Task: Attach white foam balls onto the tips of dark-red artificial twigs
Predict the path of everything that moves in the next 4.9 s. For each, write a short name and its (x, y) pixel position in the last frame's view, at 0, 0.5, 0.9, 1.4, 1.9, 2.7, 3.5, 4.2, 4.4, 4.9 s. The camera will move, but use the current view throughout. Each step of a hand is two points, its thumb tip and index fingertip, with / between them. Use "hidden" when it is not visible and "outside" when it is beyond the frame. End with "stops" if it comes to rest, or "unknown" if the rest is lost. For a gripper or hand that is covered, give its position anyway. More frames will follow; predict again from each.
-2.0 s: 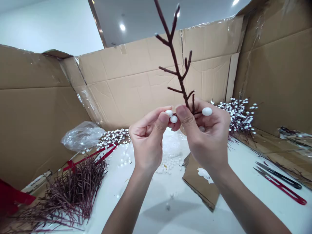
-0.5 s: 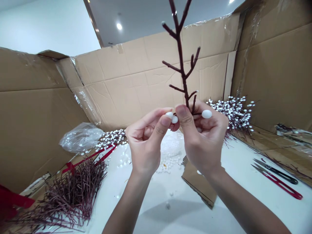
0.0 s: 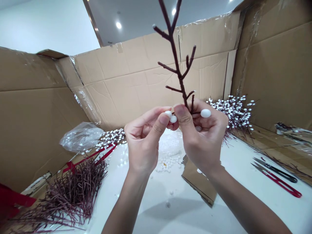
dark-red artificial twig: (184, 95) (183, 97) (181, 98) (178, 100) (164, 104) (172, 98) (177, 100) (179, 98) (182, 96) (186, 102)
white foam ball: (168, 114) (168, 115) (168, 114) (166, 114) (153, 108) (162, 91) (166, 107) (169, 113) (173, 110) (176, 109)
left hand: (170, 115)/(172, 112) (171, 115)/(173, 112) (172, 115)/(170, 110) (167, 113)/(170, 112) (152, 108)/(152, 106) (182, 135)/(177, 145) (185, 136)/(185, 145) (189, 139)/(187, 150) (192, 139)/(189, 150) (200, 140)/(193, 149)
right hand: (175, 107)/(175, 125) (174, 109)/(173, 124) (173, 109)/(173, 125) (171, 109)/(169, 125) (160, 109)/(166, 124) (169, 101)/(169, 104) (184, 91)/(179, 89) (174, 96)/(177, 104) (178, 95)/(183, 99) (185, 92)/(189, 107)

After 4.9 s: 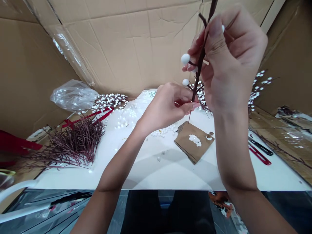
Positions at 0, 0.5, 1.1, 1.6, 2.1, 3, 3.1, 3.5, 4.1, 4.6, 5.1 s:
dark-red artificial twig: (204, 45) (217, 44) (210, 14) (189, 35) (185, 41) (188, 40) (185, 40) (188, 40) (187, 30) (186, 32) (188, 30)
white foam ball: (185, 59) (196, 55) (184, 61) (177, 67) (171, 74) (175, 79) (172, 78) (175, 78) (172, 71) stops
white foam ball: hidden hidden (158, 99) (169, 41) (168, 42) (171, 48) (169, 47) (172, 50) (171, 44) (176, 45) (176, 45)
left hand: (202, 107)/(192, 116) (169, 148)/(166, 145) (161, 102)/(160, 105) (166, 35)/(169, 42) (165, 34)/(168, 45) (173, 44)/(162, 45) (171, 41)/(161, 45) (175, 47)/(164, 48) (175, 39)/(164, 47) (181, 48)/(171, 46) (180, 49)/(172, 46)
right hand: (209, 20)/(209, 50) (227, 9)/(222, 46) (205, 15)/(205, 45) (185, 41)/(189, 62) (180, 47)/(187, 66) (183, 43)/(185, 68) (183, 41)/(185, 67) (177, 46)/(184, 67) (171, 49)/(179, 58) (170, 51)/(181, 60) (187, 33)/(185, 62)

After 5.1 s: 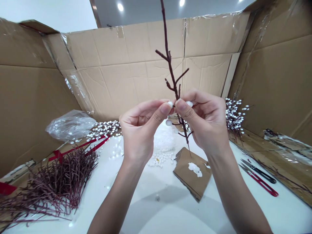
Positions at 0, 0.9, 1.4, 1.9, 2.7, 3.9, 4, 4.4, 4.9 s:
dark-red artificial twig: (177, 98) (180, 93) (182, 93) (165, 89) (164, 90) (165, 90) stops
white foam ball: (169, 122) (168, 116) (174, 89) (157, 82) (156, 82) (157, 82) (157, 83) (157, 82) (159, 85)
white foam ball: (170, 104) (172, 95) (189, 80) (170, 71) (169, 72) (170, 73) (170, 73) (171, 73) (173, 76)
left hand: (173, 108)/(167, 103) (163, 111)/(168, 102) (188, 150)/(184, 151) (178, 137)/(171, 141) (175, 133)/(169, 139) (173, 133)/(168, 138) (173, 133)/(169, 138) (173, 133)/(170, 137) (174, 134)/(172, 137)
right hand: (176, 102)/(178, 113) (179, 93)/(177, 105) (199, 81)/(191, 85) (184, 90)/(187, 87) (183, 92)/(184, 86) (181, 94)/(181, 89) (181, 93)/(181, 89) (182, 93)/(180, 89) (192, 93)/(196, 87)

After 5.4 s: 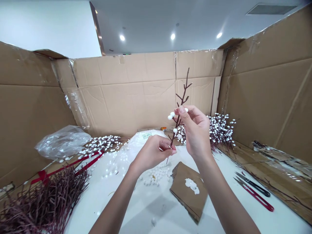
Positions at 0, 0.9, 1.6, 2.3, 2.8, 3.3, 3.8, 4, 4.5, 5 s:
dark-red artificial twig: (179, 116) (178, 118) (170, 125) (169, 127) stops
white foam ball: (173, 114) (171, 122) (163, 133) hidden hidden hidden hidden hidden hidden hidden
white foam ball: (186, 110) (184, 116) (177, 123) (173, 124) (175, 124) (173, 126) stops
white foam ball: hidden hidden (134, 193) (156, 119) (157, 120) (156, 120) (155, 120) (155, 120) (157, 122) (159, 123)
left hand: (176, 151)/(174, 158) (158, 170)/(158, 165) (137, 192)/(136, 193) (154, 116)/(153, 116) (154, 119)/(153, 111) (156, 121)/(152, 113) (154, 119)/(149, 114) (154, 120)/(149, 114) (157, 122)/(150, 113) (160, 124)/(151, 115)
right hand: (181, 107)/(179, 114) (174, 113)/(177, 115) (167, 123)/(170, 124) (162, 126)/(169, 130) (165, 126)/(169, 129) (165, 127)/(168, 130) (164, 129)/(166, 131) (163, 129)/(165, 131) (165, 131)/(166, 132) (165, 128)/(168, 131)

